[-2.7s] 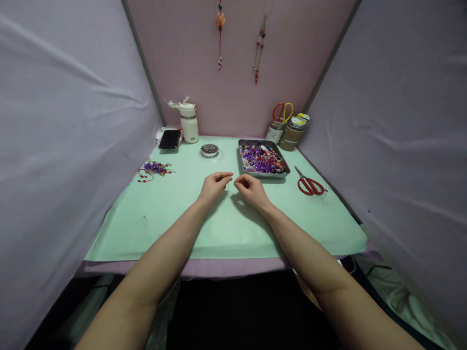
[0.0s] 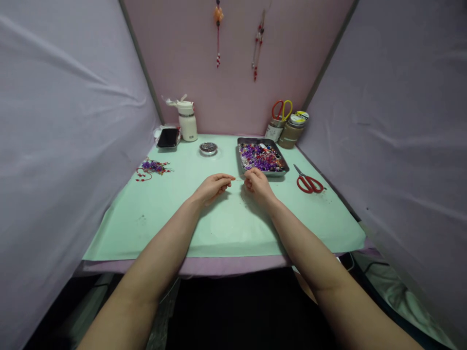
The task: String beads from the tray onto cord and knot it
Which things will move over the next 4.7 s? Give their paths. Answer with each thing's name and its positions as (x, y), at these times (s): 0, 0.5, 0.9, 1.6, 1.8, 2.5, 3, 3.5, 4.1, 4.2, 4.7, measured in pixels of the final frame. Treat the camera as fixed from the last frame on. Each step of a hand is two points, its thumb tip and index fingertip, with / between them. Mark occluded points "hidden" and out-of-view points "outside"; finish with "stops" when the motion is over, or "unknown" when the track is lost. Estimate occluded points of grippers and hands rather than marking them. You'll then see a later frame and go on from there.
right hand: (246, 174)/(251, 176) (244, 176)/(250, 177) (240, 179)/(245, 177) (238, 178)/(236, 181) (238, 179)/(236, 181) (236, 180)/(238, 183) (237, 182)/(239, 187) (237, 185)/(239, 185) (238, 177)/(239, 179) (236, 180)/(237, 181) (241, 175)/(242, 179)

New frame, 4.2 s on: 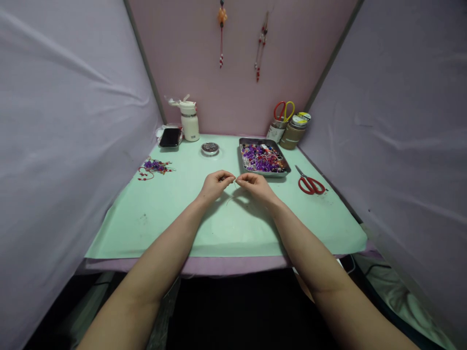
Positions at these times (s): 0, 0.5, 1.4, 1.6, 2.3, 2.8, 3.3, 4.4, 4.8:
thin beading cord: (236, 182) (243, 179) (228, 184) (226, 184) (231, 182) (232, 183) (235, 181) (244, 180) (241, 183)
left hand: (235, 178)/(234, 179) (241, 184)/(241, 185) (235, 181)/(233, 183) (233, 178)/(231, 179) (231, 174)/(231, 175) (232, 176)/(233, 177) (234, 180)/(237, 179) (241, 185)/(242, 186) (240, 183)/(241, 183)
right hand: (238, 180)/(238, 181) (243, 176)/(244, 180) (230, 189)/(224, 191) (225, 194)/(222, 195) (235, 185)/(239, 192) (235, 183)/(239, 191) (235, 176)/(239, 187) (252, 166)/(257, 168) (241, 176)/(243, 178)

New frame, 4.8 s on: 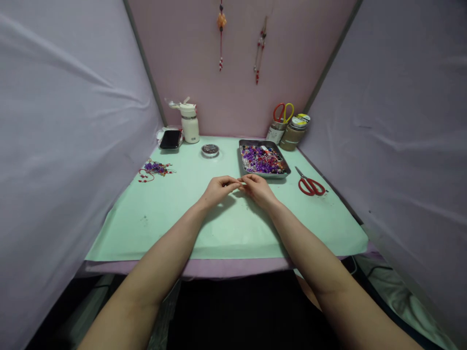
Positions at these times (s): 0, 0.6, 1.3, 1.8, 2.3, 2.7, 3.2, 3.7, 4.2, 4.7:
thin beading cord: (242, 185) (237, 182) (235, 183) (233, 184) (230, 184) (229, 184) (234, 183) (235, 183) (239, 185) (241, 181)
left hand: (240, 184)/(241, 185) (237, 182)/(239, 182) (235, 180)/(239, 181) (234, 179)/(236, 177) (231, 177)/(233, 176) (230, 175)/(231, 173) (236, 182)/(236, 182) (234, 180)/(235, 180) (232, 177)/(231, 177) (233, 179)/(235, 182)

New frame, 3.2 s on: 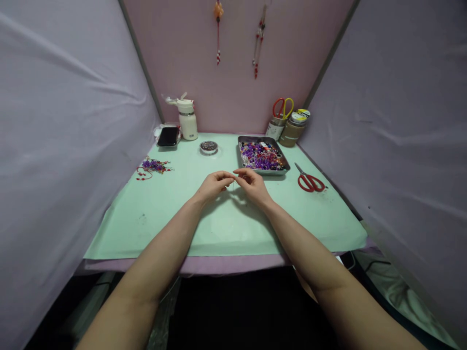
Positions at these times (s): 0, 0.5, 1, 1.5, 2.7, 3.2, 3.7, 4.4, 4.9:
right hand: (236, 177)/(234, 174) (236, 177)/(239, 179) (243, 172)/(247, 174) (245, 170)/(250, 172) (237, 180)/(237, 183) (237, 176)/(238, 180) (236, 177)/(237, 182) (236, 182)/(237, 183) (237, 182)/(237, 178)

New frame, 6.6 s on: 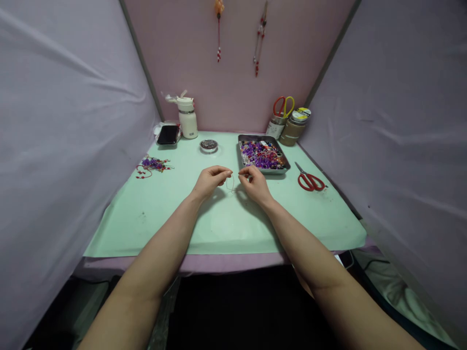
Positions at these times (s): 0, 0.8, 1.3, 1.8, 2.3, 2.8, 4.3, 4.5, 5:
thin beading cord: (233, 182) (228, 181) (225, 186) (228, 179) (230, 180) (231, 180) (244, 179) stops
left hand: (232, 172)/(231, 173) (235, 176)/(233, 178) (231, 175)/(229, 176) (230, 172)/(228, 174) (231, 172)/(230, 173) (232, 173)/(231, 174) (239, 184)/(239, 186) (239, 184)/(239, 187) (239, 180)/(240, 181)
right hand: (242, 176)/(240, 175) (228, 188)/(225, 188) (223, 199)/(220, 200) (230, 183)/(232, 188) (233, 184)/(234, 186) (232, 178)/(235, 181) (256, 160)/(259, 161) (257, 159)/(259, 160) (243, 169)/(248, 171)

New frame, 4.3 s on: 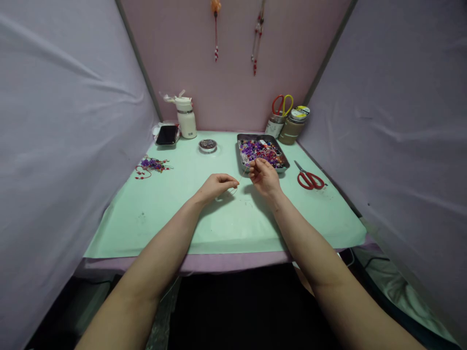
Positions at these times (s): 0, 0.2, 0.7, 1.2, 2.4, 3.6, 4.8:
thin beading cord: (243, 178) (243, 178) (240, 179) (236, 181) (234, 176) (228, 180) (236, 179)
left hand: (239, 183)/(238, 185) (239, 183)/(238, 186) (238, 179)/(239, 180) (235, 175)/(235, 178) (233, 177)/(235, 175) (230, 171)/(230, 172) (230, 171)/(230, 172)
right hand: (255, 159)/(258, 160) (255, 158)/(258, 159) (242, 169)/(247, 170) (242, 171)/(244, 169) (235, 174)/(237, 177) (235, 175)/(237, 178) (243, 171)/(245, 174)

